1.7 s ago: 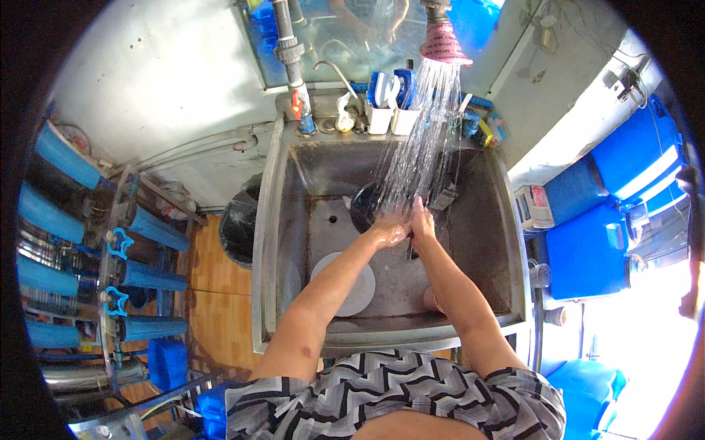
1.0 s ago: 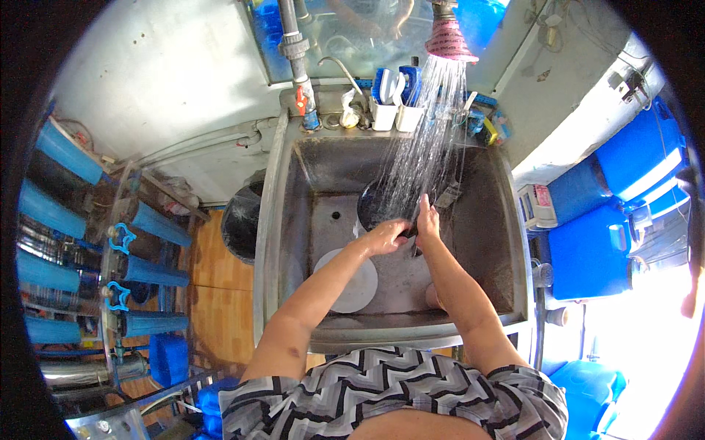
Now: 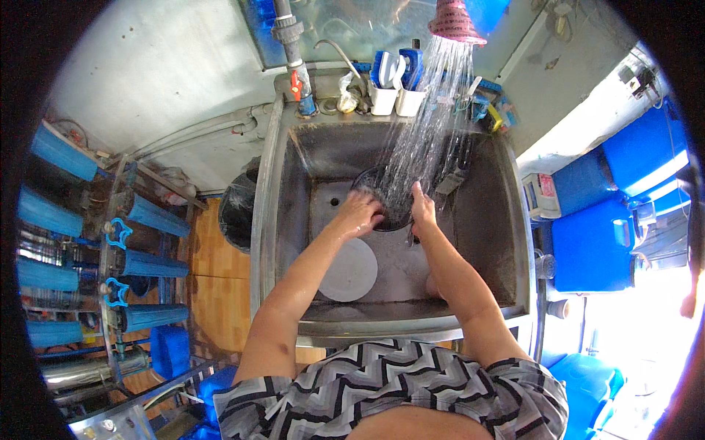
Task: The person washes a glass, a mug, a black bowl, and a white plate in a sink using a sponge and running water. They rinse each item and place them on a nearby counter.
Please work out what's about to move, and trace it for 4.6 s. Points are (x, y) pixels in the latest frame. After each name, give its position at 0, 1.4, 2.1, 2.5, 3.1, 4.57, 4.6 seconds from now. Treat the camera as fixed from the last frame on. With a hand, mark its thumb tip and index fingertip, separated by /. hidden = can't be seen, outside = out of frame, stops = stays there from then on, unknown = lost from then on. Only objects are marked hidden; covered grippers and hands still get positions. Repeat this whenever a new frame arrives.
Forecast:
black bowl: (383, 199) (371, 193) (373, 194) (391, 191) (386, 199) (464, 220) (464, 221)
white plate: (346, 269) (346, 269) (346, 269) (347, 271) (364, 238) (406, 201) (404, 205)
metal spoon and fork: (413, 232) (405, 229) hidden hidden hidden (492, 211) (489, 211)
left hand: (378, 222)/(379, 205) (395, 191)/(393, 175) (319, 270)/(317, 266) (327, 287)/(324, 285) (361, 222)/(361, 212) (387, 203)/(391, 189) (384, 200)/(385, 188)
right hand: (415, 184)/(407, 193) (405, 174)/(405, 183) (397, 196)/(375, 180) (414, 192)/(423, 184) (416, 192)/(415, 173) (479, 209)/(491, 215) (476, 209)/(489, 216)

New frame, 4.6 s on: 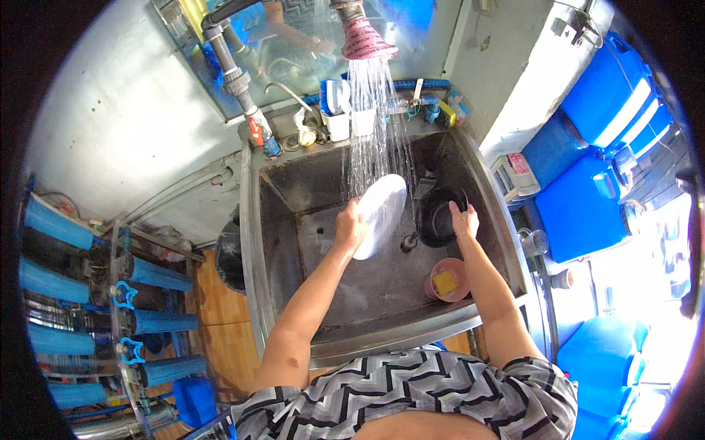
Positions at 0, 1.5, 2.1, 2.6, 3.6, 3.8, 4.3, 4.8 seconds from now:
black bowl: (443, 217) (393, 244) (387, 245) (399, 236) (404, 250) (418, 256) (421, 263) (427, 274)
white plate: (378, 216) (347, 227) (355, 212) (355, 224) (370, 186) (388, 199) (354, 190) (379, 188)
metal spoon and fork: (465, 201) (402, 238) (406, 231) (407, 235) hidden hidden hidden (455, 260)
left hand: (360, 215)/(359, 204) (379, 214)/(378, 192) (334, 225)/(315, 214) (389, 213)/(380, 193) (361, 194)/(368, 180) (388, 205)/(409, 194) (356, 206)/(375, 191) (351, 188)/(352, 191)
right hand: (451, 203)/(467, 206) (386, 225)/(389, 221) (392, 217)/(396, 214) (394, 222)/(398, 220) (421, 241)/(423, 234) (433, 247)/(433, 239) (436, 252)/(430, 242) (438, 262)/(432, 255)

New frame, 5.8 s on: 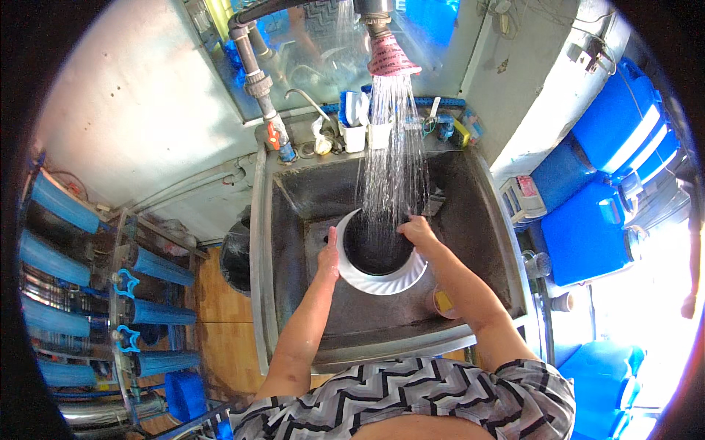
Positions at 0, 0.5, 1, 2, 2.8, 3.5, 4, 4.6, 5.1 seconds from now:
black bowl: (378, 241) (344, 256) (390, 243) (367, 257) (369, 222) (407, 229) (403, 223) (394, 231) (426, 251)
white plate: (380, 255) (341, 263) (385, 246) (368, 268) (365, 193) (414, 198) (421, 192) (402, 200) (436, 213)
metal spoon and fork: (410, 219) (378, 226) (375, 194) (383, 220) (388, 197) (441, 224) (436, 218) (410, 225) (444, 237)
left hand: (336, 230)/(346, 238) (323, 253)/(320, 244) (375, 225)/(379, 211) (361, 232)/(357, 207) (296, 163)/(305, 168) (297, 142)/(286, 144) (416, 264)/(419, 254) (412, 267)/(414, 260) (382, 257)/(380, 258)
right hand: (399, 230)/(401, 224) (363, 216)/(370, 232) (363, 198)/(370, 198) (389, 242)/(391, 229) (391, 215)/(395, 191) (435, 234)/(445, 216) (426, 229)/(441, 215) (412, 236)/(417, 217) (446, 243)/(451, 223)

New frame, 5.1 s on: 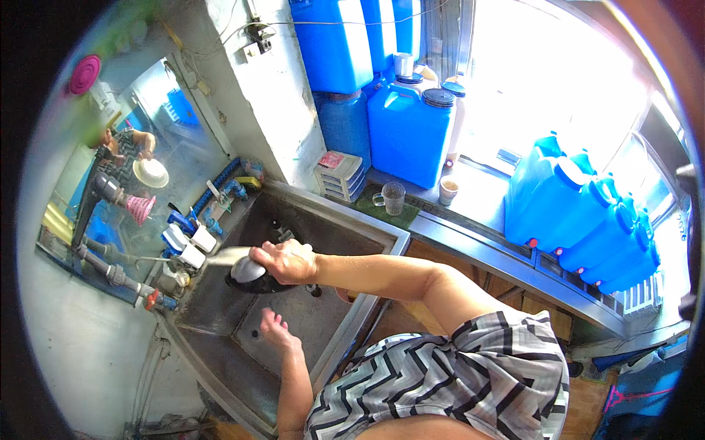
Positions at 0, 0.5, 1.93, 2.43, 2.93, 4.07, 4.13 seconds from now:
black bowl: (260, 284) (242, 317) (276, 297) (326, 248) (471, 228) (468, 247) (469, 245)
white plate: (240, 257) (243, 287) (265, 273) (308, 219) (468, 232) (464, 244) (464, 243)
metal spoon and fork: (261, 265) (266, 300) (291, 278) (351, 226) (509, 232) (494, 240) (495, 239)
clear glass mug: (392, 198) (392, 198) (392, 198) (392, 198) (392, 198) (379, 213) (380, 213)
left hand: (267, 312)/(273, 312) (237, 315)/(250, 289) (240, 305)/(261, 276) (272, 251)/(296, 234) (403, 213)/(398, 212) (370, 219)/(367, 216) (371, 221)/(368, 218)
right hand: (267, 266)/(254, 253) (267, 298)/(255, 289) (299, 275)/(285, 265) (359, 231)/(353, 207) (492, 236)/(500, 227) (486, 242)/(495, 244) (491, 240)/(500, 243)

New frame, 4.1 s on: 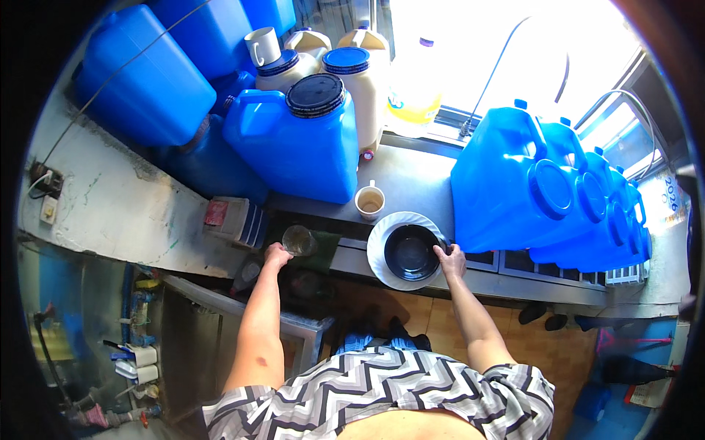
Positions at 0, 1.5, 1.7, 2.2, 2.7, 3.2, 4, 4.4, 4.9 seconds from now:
black bowl: (413, 252) (409, 257) (409, 257) (409, 257) (409, 257) (419, 263) (438, 257) (440, 229) (468, 303)
white plate: (407, 251) (405, 254) (405, 254) (405, 254) (405, 254) (415, 260) (449, 231) (451, 206) (477, 291)
metal spoon and fork: (445, 245) (348, 234) (354, 225) (372, 167) (366, 170) (369, 172) (371, 176) (347, 200) (368, 225)
clear glass mug: (297, 241) (339, 244) (349, 237) (375, 178) (369, 179) (370, 180) (369, 190) (346, 209) (363, 239)
cream ceramic mug: (369, 202) (369, 202) (373, 203) (403, 178) (400, 178) (400, 177) (397, 192) (379, 219) (410, 266)
left hand: (290, 257)/(285, 252) (331, 261)/(330, 260) (344, 253)/(339, 254) (388, 192)/(389, 199) (381, 191)/(383, 195) (383, 195)/(380, 199) (387, 204)/(384, 202) (366, 233)/(362, 232) (387, 271)/(384, 272)
right hand: (438, 249)/(452, 247) (370, 205)/(364, 189) (376, 195)/(377, 192) (410, 188)/(408, 194) (445, 271)/(450, 274) (431, 281)/(434, 277) (460, 270)/(468, 253) (464, 248)/(465, 223) (485, 311)/(493, 299)

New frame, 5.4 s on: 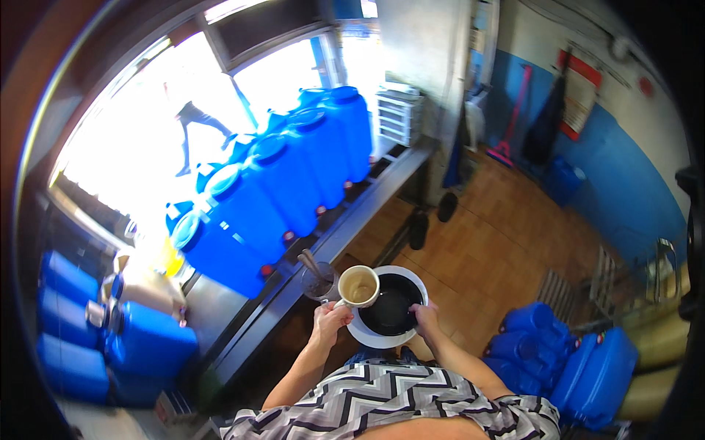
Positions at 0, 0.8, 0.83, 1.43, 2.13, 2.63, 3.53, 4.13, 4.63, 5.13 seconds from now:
black bowl: (391, 305) (536, 237) (539, 236) (559, 186) (614, 196) (631, 217) (664, 268) (672, 313) hidden hidden
white plate: (387, 308) (531, 238) (534, 237) (556, 185) (610, 193) (629, 214) (663, 265) (671, 310) (676, 343) hidden
metal spoon and fork: (315, 269) (537, 183) (541, 180) (563, 146) (620, 168) (644, 195) (676, 253) (688, 297) hidden hidden
clear glass mug: (319, 282) (533, 187) (537, 185) (561, 149) (618, 168) (642, 194) (675, 251) (687, 295) hidden hidden
cream ceramic mug: (358, 287) (546, 213) (549, 210) (572, 168) (621, 183) (642, 204) (672, 258) (684, 300) hidden hidden
left hand: (348, 309)/(348, 311) (529, 212)/(529, 214) (534, 208)/(534, 210) (563, 165)/(563, 168) (615, 175)/(614, 177) (636, 194)/(636, 196) (671, 250)/(670, 250) (684, 292)/(683, 292) unknown
right hand: (411, 308)/(410, 298) (537, 251)/(539, 249) (541, 250)/(543, 248) (562, 194)/(563, 192) (610, 205)/(611, 207) (628, 224)/(628, 227) (661, 273)/(660, 276) (670, 316)/(669, 320) (673, 350)/(672, 353) unknown

